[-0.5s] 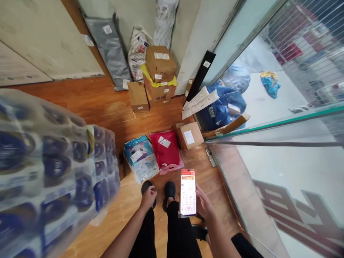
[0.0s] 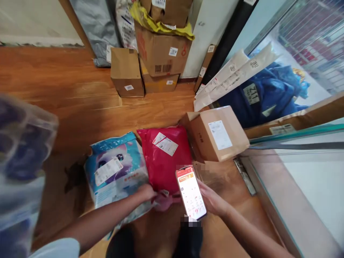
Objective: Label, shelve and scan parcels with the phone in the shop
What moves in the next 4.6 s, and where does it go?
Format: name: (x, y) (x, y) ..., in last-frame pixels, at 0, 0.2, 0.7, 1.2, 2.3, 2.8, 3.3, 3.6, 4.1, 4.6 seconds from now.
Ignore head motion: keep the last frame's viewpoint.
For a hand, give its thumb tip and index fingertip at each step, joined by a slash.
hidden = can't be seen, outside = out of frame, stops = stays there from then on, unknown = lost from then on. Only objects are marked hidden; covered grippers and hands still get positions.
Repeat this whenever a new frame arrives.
smartphone: (191, 194) (183, 194) (182, 196) (179, 192) (177, 189) (178, 183) (181, 185) (180, 187) (180, 189) (180, 191)
red plastic mailer parcel: (166, 159) (162, 164) (151, 173) (154, 171) stops
left hand: (160, 196)/(155, 193) (155, 196)/(158, 192) (123, 188)/(121, 183) (150, 165)/(157, 157) (151, 167)/(160, 156) (151, 166)/(161, 156) (151, 166)/(159, 157) (151, 165)/(158, 158) stops
right hand: (200, 191)/(188, 179) (190, 192)/(182, 181) (191, 191)/(180, 182) (187, 190)/(179, 180) (182, 192)/(178, 178) (181, 184)/(180, 172) (183, 181)/(181, 175) (182, 182)/(181, 176) (182, 184)/(181, 176) (181, 186)/(180, 177)

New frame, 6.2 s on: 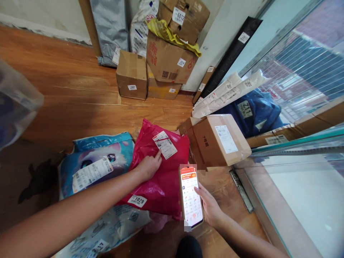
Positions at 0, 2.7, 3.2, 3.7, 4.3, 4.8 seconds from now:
smartphone: (191, 196) (175, 165) (177, 171) (174, 172) (171, 166) (171, 162)
red plastic mailer parcel: (160, 171) hidden (152, 171) stops
right hand: (194, 188)/(189, 178) (186, 152)/(169, 155) (186, 159)/(172, 161) (183, 161)/(167, 166) (181, 156)/(165, 160) (182, 153)/(165, 155)

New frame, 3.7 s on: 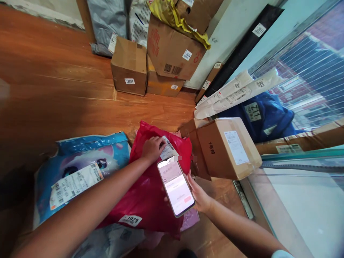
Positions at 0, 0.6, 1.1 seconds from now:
smartphone: (176, 186) (173, 179) (173, 175)
right hand: (186, 173)/(168, 179) (185, 168)/(166, 171) (186, 165)/(166, 165)

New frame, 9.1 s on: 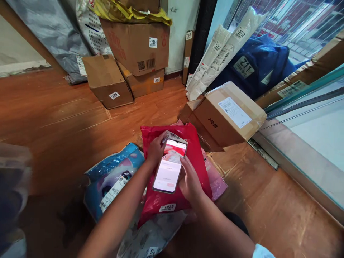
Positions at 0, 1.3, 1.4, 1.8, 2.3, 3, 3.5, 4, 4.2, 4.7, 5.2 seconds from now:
smartphone: (170, 166) (203, 205) (202, 205) (201, 201) (210, 192) (207, 181) (205, 185) (204, 186) (204, 185) (205, 182) (202, 180)
left hand: (168, 142)/(168, 133) (200, 208)/(197, 189) (201, 211)/(196, 189) (200, 214)/(197, 190) (175, 149)/(170, 139) (174, 152)/(171, 143) (167, 143)/(165, 140) (166, 139)/(164, 139) (169, 143)/(168, 142) (200, 191)/(198, 174) (209, 204)/(194, 174)
right hand: (180, 156)/(175, 151) (206, 181)/(196, 183) unknown

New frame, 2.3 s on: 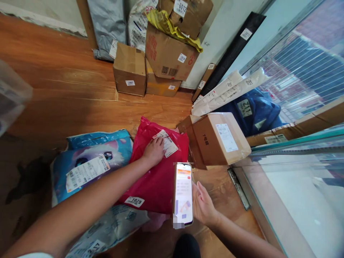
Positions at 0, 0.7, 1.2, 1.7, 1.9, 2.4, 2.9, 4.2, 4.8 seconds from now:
smartphone: (183, 195) (184, 185) (181, 188) (180, 188) (180, 187) (182, 185) (179, 182) (177, 188) (177, 189)
left hand: (166, 148)/(164, 139) (164, 151)/(164, 142) (160, 140)/(159, 138) (161, 137)/(159, 137) (163, 140)/(162, 140) (175, 190)/(177, 178) (179, 203)/(174, 176) (174, 205)/(175, 181) unknown
right hand: (197, 181)/(181, 177) (195, 183)/(186, 172) (189, 191)/(183, 174) (187, 192)/(181, 174) (188, 192)/(182, 175) (188, 191)/(184, 174) (181, 198)/(182, 172) (180, 206)/(180, 176) (180, 206)/(180, 178)

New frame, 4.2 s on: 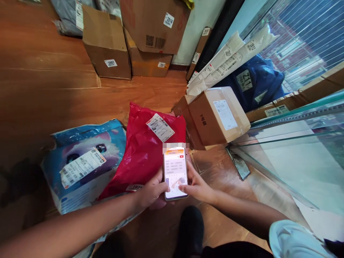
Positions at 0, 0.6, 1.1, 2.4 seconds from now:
right hand: (179, 190)/(177, 161) (179, 190)/(177, 163) (182, 176)/(179, 165) (190, 169)/(182, 164)

